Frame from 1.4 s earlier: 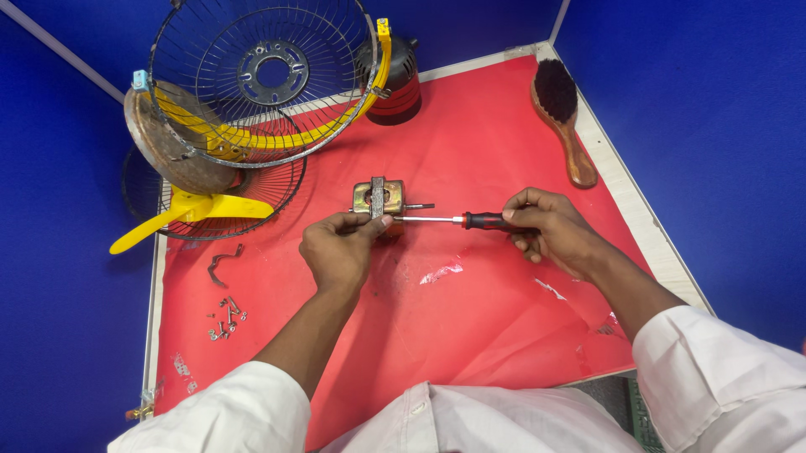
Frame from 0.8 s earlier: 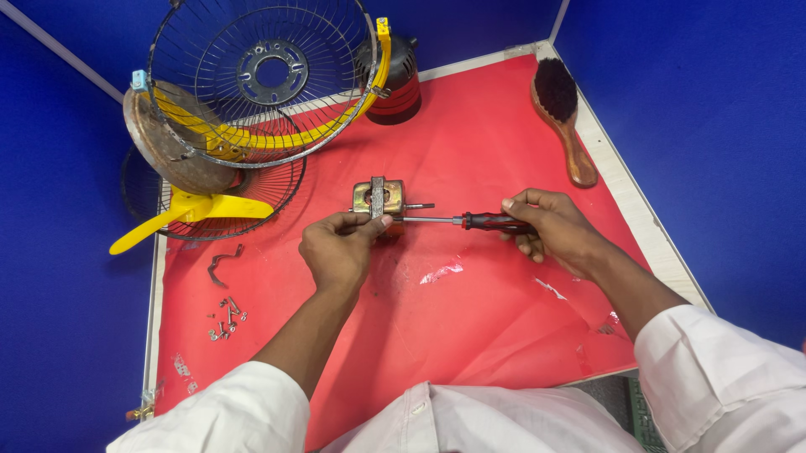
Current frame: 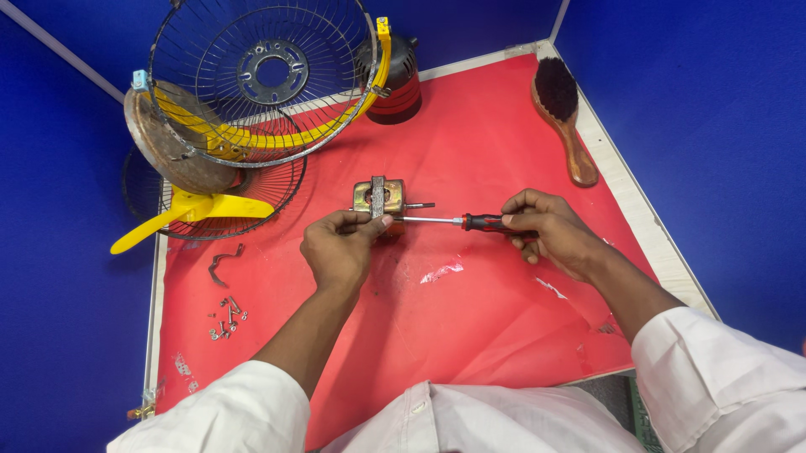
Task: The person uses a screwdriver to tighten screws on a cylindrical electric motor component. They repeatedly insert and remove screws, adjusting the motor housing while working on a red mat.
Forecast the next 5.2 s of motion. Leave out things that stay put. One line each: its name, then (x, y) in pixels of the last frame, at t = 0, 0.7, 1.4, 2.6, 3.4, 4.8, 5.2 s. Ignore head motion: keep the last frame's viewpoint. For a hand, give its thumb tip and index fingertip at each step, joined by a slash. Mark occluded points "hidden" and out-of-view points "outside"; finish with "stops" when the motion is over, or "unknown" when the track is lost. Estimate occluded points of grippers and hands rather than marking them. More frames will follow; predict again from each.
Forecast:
right hand: (506, 215)/(503, 219) (512, 199)/(508, 219) (505, 208)/(504, 213) (510, 194)/(508, 218) (508, 197)/(508, 216) (503, 199)/(509, 215) (503, 208)/(504, 213)

